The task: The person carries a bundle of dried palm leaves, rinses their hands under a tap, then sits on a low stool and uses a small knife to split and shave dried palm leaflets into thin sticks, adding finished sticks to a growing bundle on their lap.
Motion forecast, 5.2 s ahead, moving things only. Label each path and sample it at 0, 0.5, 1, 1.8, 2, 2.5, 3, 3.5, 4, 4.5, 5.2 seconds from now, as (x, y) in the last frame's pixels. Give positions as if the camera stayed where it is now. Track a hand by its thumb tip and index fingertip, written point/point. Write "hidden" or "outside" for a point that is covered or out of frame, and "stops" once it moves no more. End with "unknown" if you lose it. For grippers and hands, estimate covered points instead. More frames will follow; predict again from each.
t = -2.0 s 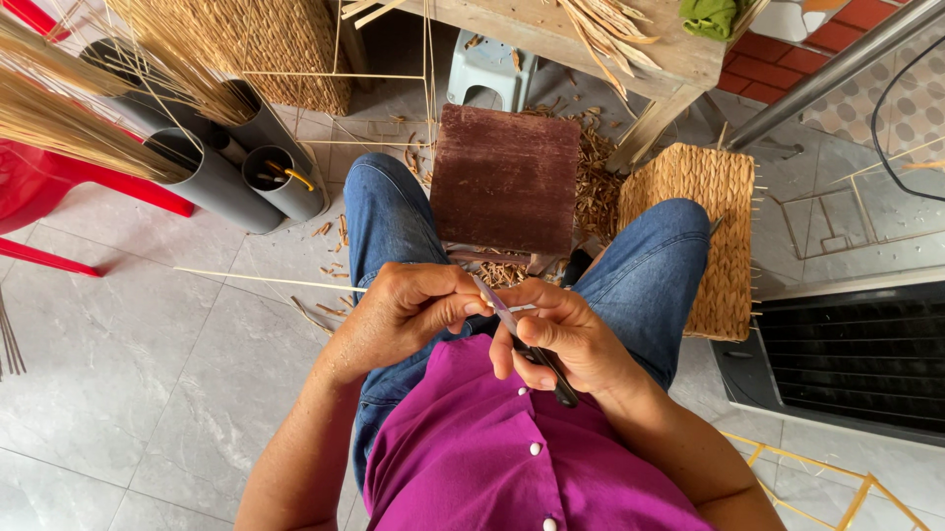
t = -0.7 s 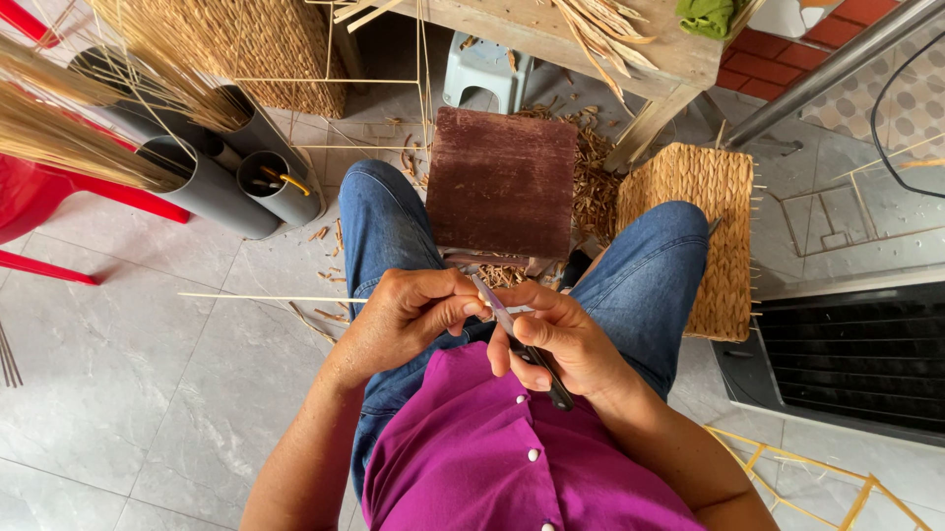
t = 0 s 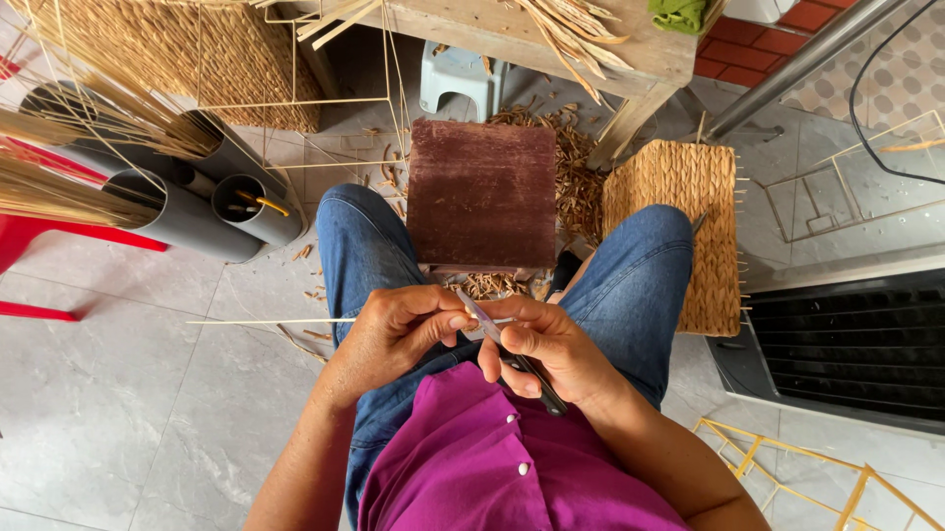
small knife with black handle: (509, 351) (531, 324) (555, 310) (550, 309) (556, 306) (570, 299) (548, 312) (553, 306) (667, 241) (690, 182) (592, 184)
thin pale palm stick: (351, 320) (353, 310) (350, 305) (352, 308) (355, 306) (364, 303) (369, 306) (362, 307) (409, 263) (400, 170) hidden
bundle of long pale palm sticks: (340, 19) (340, 19) (340, 19) (340, 19) (340, 19) (340, 19) (340, 19) (340, 19) (340, 19) (340, 19) outside
left hand: (463, 318)/(468, 318) (459, 306)/(461, 296) (452, 296)/(452, 286) (447, 296)/(447, 286) (446, 293)/(447, 284) (442, 293)/(442, 282) (469, 296)/(467, 289) (463, 293)/(461, 284) (388, 279)/(387, 272) (334, 212)/(336, 205) (444, 1)/outside
right hand: (514, 329)/(476, 311) (541, 306)/(513, 280) (568, 286)/(534, 269) (561, 285)/(534, 264) (568, 282)/(540, 259) (582, 278)/(556, 251) (561, 291)/(534, 269) (564, 283)/(535, 262) (690, 218)/(675, 198) (703, 163)/(686, 140) (600, 158)/(584, 149)

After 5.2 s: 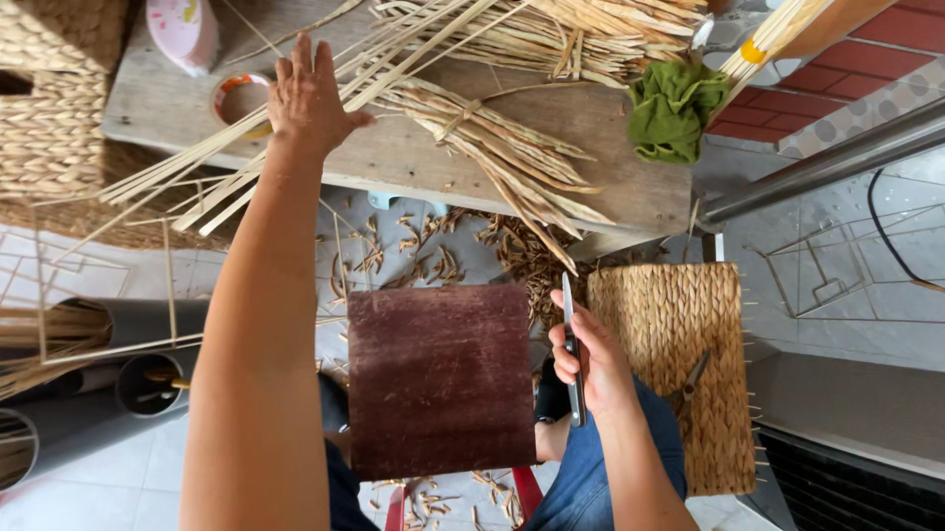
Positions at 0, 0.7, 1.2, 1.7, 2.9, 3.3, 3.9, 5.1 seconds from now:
small knife with black handle: (571, 348) (568, 347) (574, 359) (576, 430) outside outside outside outside
bundle of long pale palm sticks: (317, 100) (274, 148) (139, 295) (334, 254) (375, 376) (392, 385) (510, 381) outside
right hand: (579, 319)/(559, 296) (571, 316)/(553, 294) (578, 318)/(561, 292) (577, 386)/(554, 354) outside/(522, 529) outside unknown

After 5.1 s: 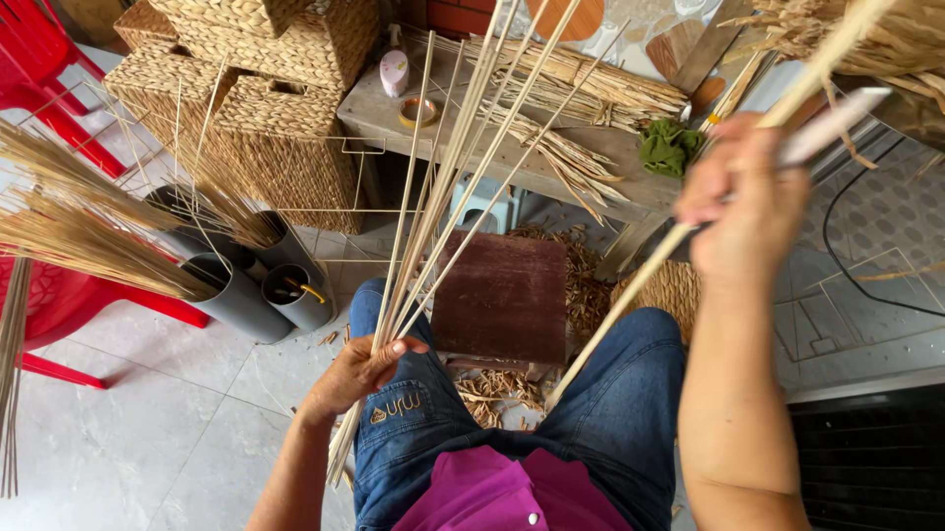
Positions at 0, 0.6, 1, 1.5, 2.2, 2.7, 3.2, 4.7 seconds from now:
small knife with black handle: (790, 152) (582, 179) (558, 189) (529, 253) (661, 240) (810, 211) (777, 197) hidden
bundle of long pale palm sticks: (425, 243) (450, 246) (453, 250) (466, 284) (437, 305) (336, 299) (342, 292) (359, 296)
small bunch of pale palm strips: (709, 199) (564, 174) (544, 179) (526, 209) (616, 236) (692, 239) (714, 202) (632, 196)
left hand: (401, 345)/(421, 352) (418, 362)/(434, 362) (423, 360)/(437, 358) (439, 370)/(440, 363) (409, 347)/(419, 364) (327, 353)/(344, 362) (334, 352)/(354, 352) (359, 376)/(371, 370)
right hand: (762, 142)/(721, 149) (533, 156)/(529, 108) (506, 176)/(499, 126) (487, 204)/(483, 224) (659, 181)/(649, 211) (816, 143)/(800, 174) (795, 138)/(774, 165) (537, 248)/(532, 249)

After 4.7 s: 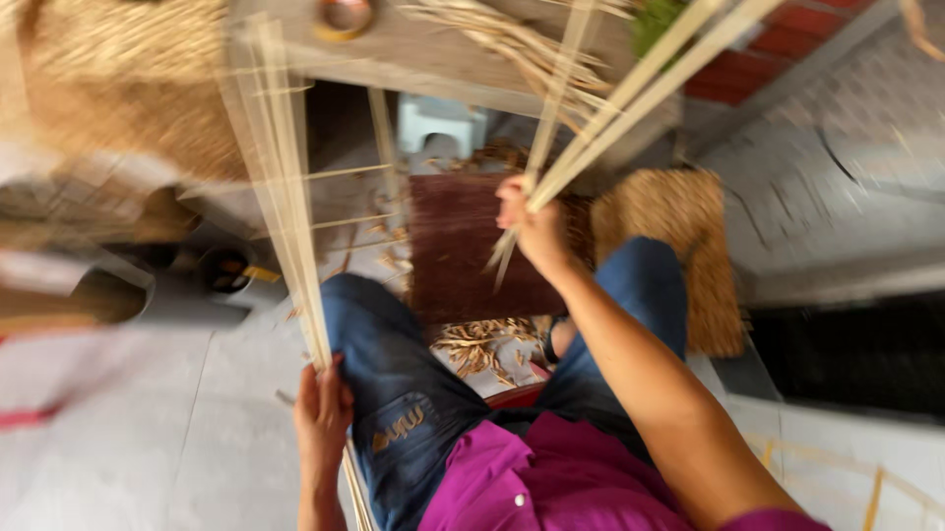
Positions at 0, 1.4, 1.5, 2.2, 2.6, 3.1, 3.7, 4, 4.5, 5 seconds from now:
small knife with black handle: hidden hidden hidden (489, 359) hidden hidden hidden hidden hidden (627, 48)
bundle of long pale palm sticks: (303, 280) hidden hidden (413, 213) (401, 219) (429, 135) (402, 115) (433, 121) (448, 120) (446, 126)
small bunch of pale palm strips: (620, 111) (522, 132) (512, 140) (405, 240) (384, 210) (356, 62) outside outside outside (556, 5)
right hand: (508, 190)/(502, 191) (515, 237)/(509, 232) (515, 241)/(510, 233) (458, 335)/(443, 322) (474, 310)/(460, 317) (504, 249)/(508, 246) (618, 70)/(628, 72) (625, 52)/(639, 52) (617, 60)/(633, 51) (613, 58)/(623, 40)

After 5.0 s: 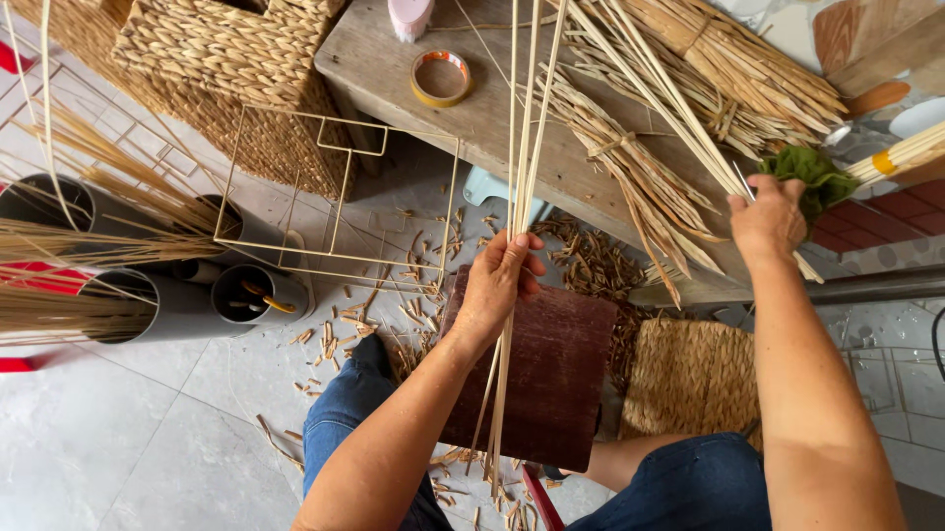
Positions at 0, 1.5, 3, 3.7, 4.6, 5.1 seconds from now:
small knife with black handle: (746, 187) hidden hidden (582, 328) (598, 299) (602, 465)
bundle of long pale palm sticks: (517, 229) (548, 263) (526, 215) (543, 226) (591, 222) (582, 257)
small bunch of pale palm strips: (679, 115) (720, 165) (703, 66) (741, 77) stops
thin pale palm stick: hidden hidden hidden hidden (545, 265) (478, 288)
left hand: (522, 237)/(538, 248) (544, 276)/(547, 270) (535, 289)/(542, 289) (557, 282)/(561, 279) (553, 273)/(551, 263) (502, 349)/(519, 317)
right hand: (726, 193)/(744, 177) (540, 305)/(536, 303) (731, 82)/(729, 71) (568, 330)/(568, 326) (579, 296)/(579, 294) (589, 432)/(561, 425)

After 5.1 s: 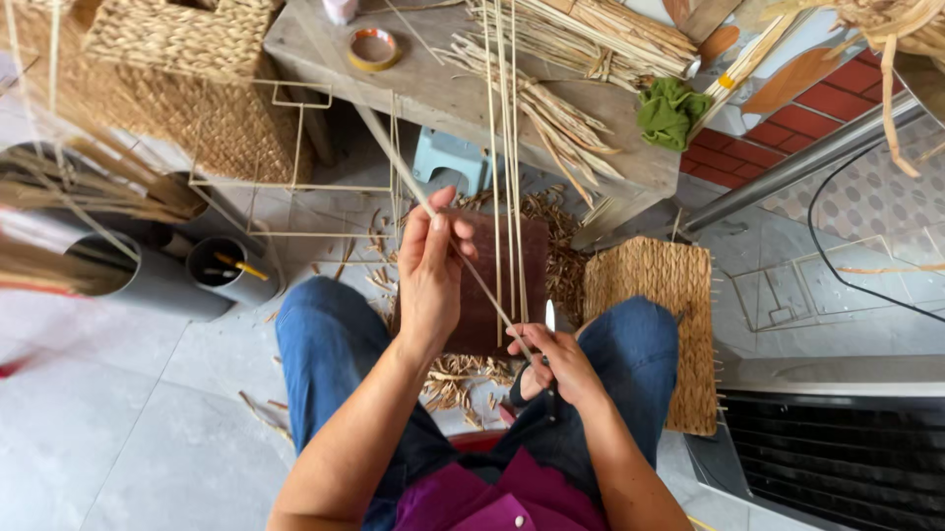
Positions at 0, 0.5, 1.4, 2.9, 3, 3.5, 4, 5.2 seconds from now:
small knife with black handle: (551, 354) (613, 395) (666, 425) outside (823, 456) (537, 521) outside outside
thin pale palm stick: (421, 199) (269, 366) (392, 503) (409, 497) (398, 506) (352, 501) (341, 509) (335, 494)
left hand: (440, 220)/(450, 195) (412, 401)/(434, 382) (481, 451)/(501, 429) (496, 447)/(515, 430) (490, 452)/(511, 432) (461, 490)/(475, 471) (458, 518)/(462, 499) outside/(452, 509)
right hand: (535, 326)/(514, 332) (577, 386)/(564, 386) (650, 400)/(630, 396) (933, 516)/(934, 510) (859, 458)/(833, 423) (534, 529)/(503, 458) outside/(473, 490) outside/(472, 508)

